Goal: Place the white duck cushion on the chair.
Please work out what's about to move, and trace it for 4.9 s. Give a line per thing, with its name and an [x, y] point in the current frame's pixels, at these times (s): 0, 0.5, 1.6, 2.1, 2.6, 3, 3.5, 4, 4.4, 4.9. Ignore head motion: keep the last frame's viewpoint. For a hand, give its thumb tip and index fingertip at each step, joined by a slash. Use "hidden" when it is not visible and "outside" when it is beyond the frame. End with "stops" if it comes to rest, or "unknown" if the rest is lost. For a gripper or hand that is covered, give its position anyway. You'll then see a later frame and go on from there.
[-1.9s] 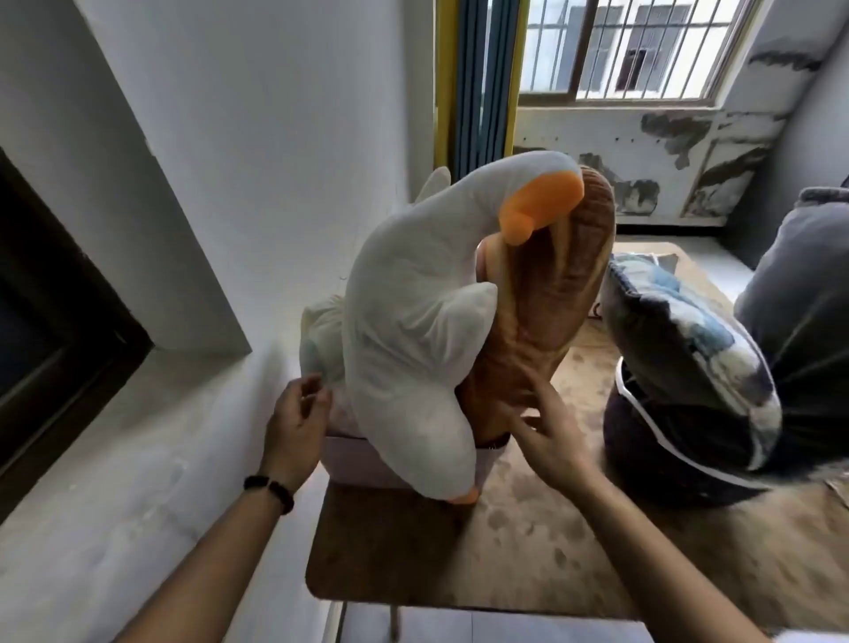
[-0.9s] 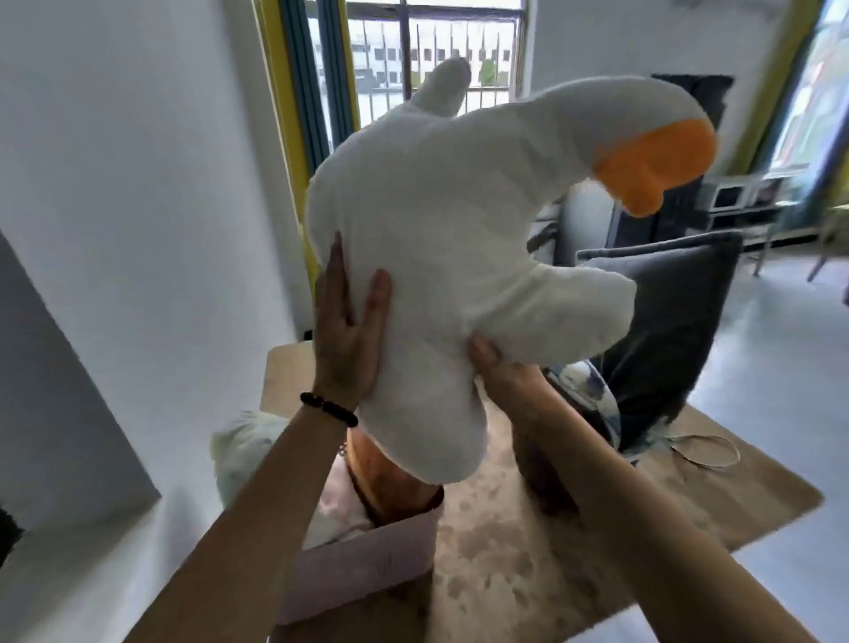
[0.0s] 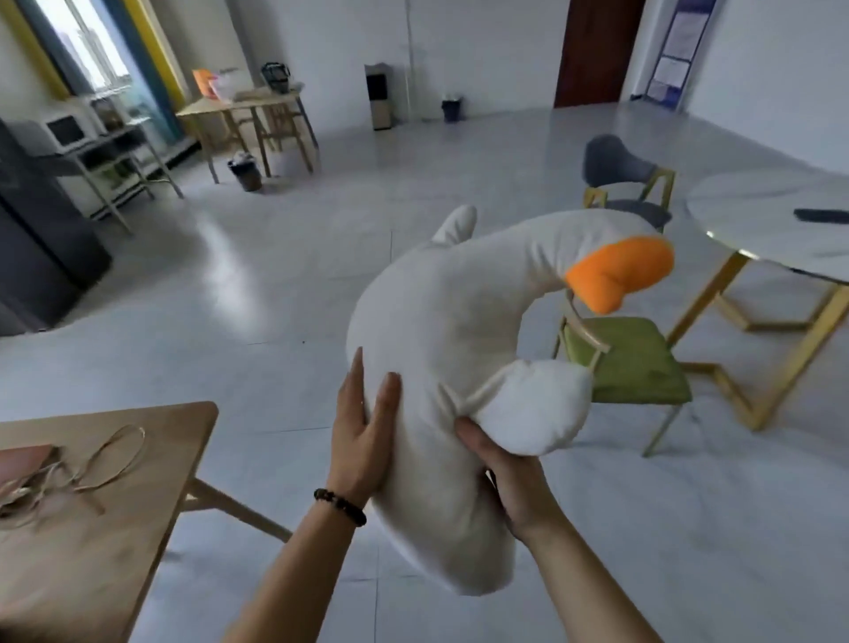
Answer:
white plush duck cushion: [444, 384] [466, 234] [571, 114] [640, 113] [629, 168] [610, 175] [615, 174] [616, 171] [611, 181] [612, 180]
left hand: [394, 376]/[367, 340] [437, 223]/[426, 216] [553, 109]/[554, 108] [628, 104]/[632, 111] [621, 156]/[623, 163] [600, 166]/[599, 169] [605, 170]/[604, 164] [606, 158]/[603, 156] [622, 174]/[625, 172] [625, 174]/[627, 170]
right hand: [456, 434]/[460, 404] [473, 242]/[479, 245] [570, 110]/[579, 116] [630, 110]/[641, 114] [622, 180]/[640, 167] [593, 192]/[607, 181] [597, 190]/[604, 182] [608, 188]/[608, 186] [609, 182]/[627, 196] [608, 186]/[627, 194]

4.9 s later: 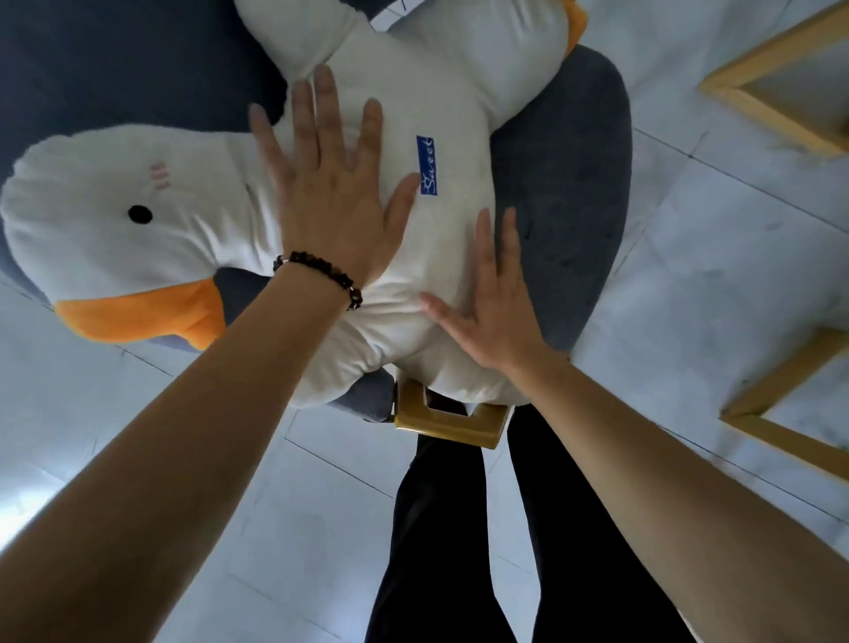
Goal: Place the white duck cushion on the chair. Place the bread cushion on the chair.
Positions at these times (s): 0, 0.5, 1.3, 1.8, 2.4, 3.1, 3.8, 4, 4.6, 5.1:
white plush duck cushion: [365, 199] [362, 202] [386, 241] stops
left hand: [416, 173]/[373, 98] [410, 164]/[391, 103] [280, 407]/[230, 322] unknown
right hand: [418, 295]/[482, 214] [436, 337]/[451, 263] [512, 303]/[521, 227] unknown

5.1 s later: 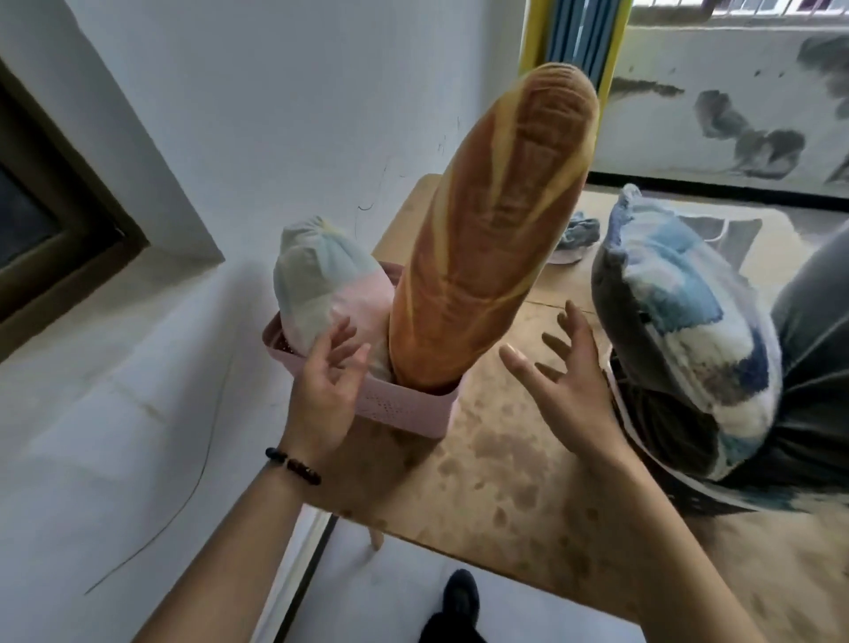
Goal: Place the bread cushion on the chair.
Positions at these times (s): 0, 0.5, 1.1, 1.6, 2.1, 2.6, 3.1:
brown bread loaf cushion: [488, 232] [483, 229] [573, 17] hidden hidden hidden hidden
left hand: [364, 347]/[352, 315] [401, 370]/[382, 387] [313, 267]/[364, 288] unknown
right hand: [503, 348]/[569, 295] [433, 295]/[530, 264] [456, 218]/[593, 192] unknown

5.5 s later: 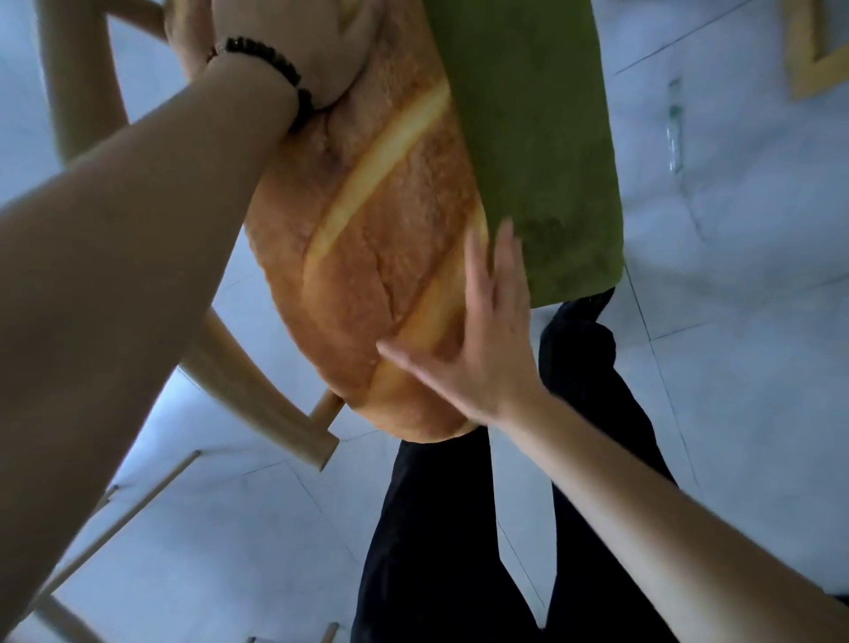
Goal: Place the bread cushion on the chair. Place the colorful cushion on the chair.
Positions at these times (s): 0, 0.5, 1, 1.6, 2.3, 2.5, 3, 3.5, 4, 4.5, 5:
brown bread loaf cushion: hidden hidden hidden [329, 161] [367, 220] [366, 224] [331, 179] [343, 182] [370, 252] stops

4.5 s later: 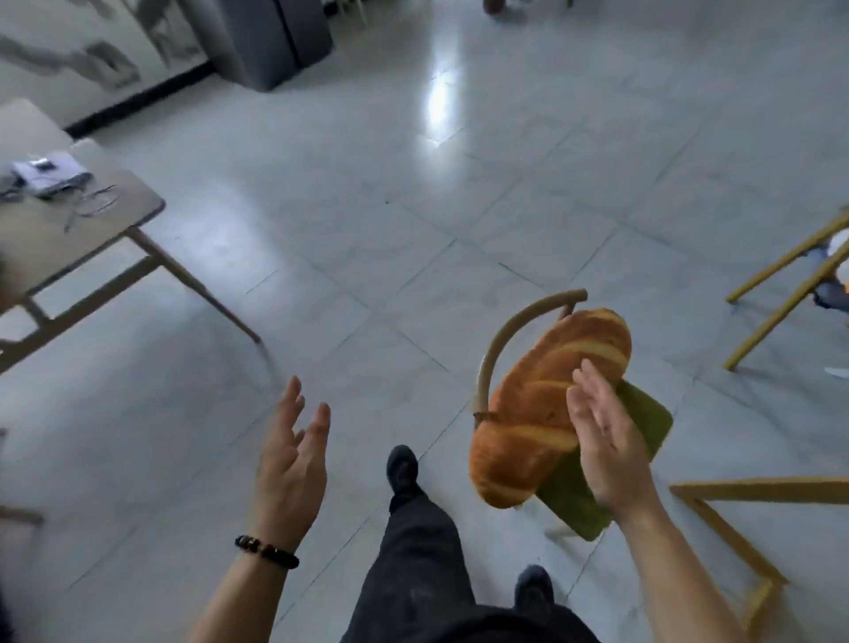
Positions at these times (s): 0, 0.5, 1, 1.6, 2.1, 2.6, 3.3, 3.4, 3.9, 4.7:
left hand: [325, 403]/[295, 374] outside outside outside outside outside outside outside outside unknown
right hand: [570, 389]/[576, 354] [62, 514]/[100, 444] outside outside outside outside outside outside outside unknown

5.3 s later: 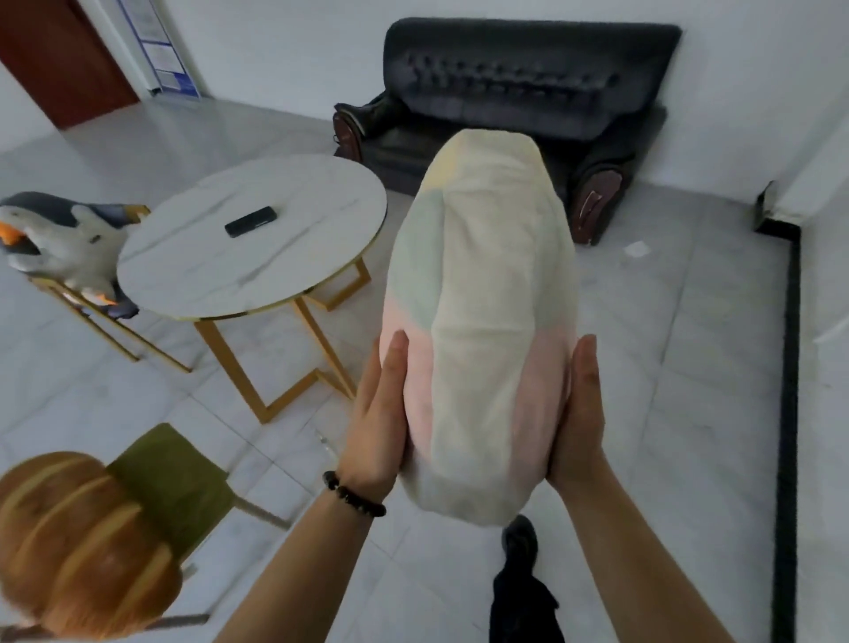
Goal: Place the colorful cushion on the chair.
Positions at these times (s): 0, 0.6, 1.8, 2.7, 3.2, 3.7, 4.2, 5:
pastel striped shell cushion: [480, 329] [454, 149] [457, 195] [470, 200] [475, 214] [476, 210] stops
left hand: [403, 326]/[419, 310] [418, 127]/[426, 143] [436, 174]/[438, 195] [446, 199]/[441, 216] [450, 226]/[448, 240] [455, 227]/[461, 239] [460, 212]/[449, 218] [458, 210]/[449, 222]
right hand: [577, 347]/[518, 316] [488, 116]/[478, 143] [470, 164]/[471, 182] [478, 178]/[494, 181] [442, 208]/[442, 201] [447, 200]/[449, 196] [469, 194]/[475, 184] [440, 194]/[442, 188]

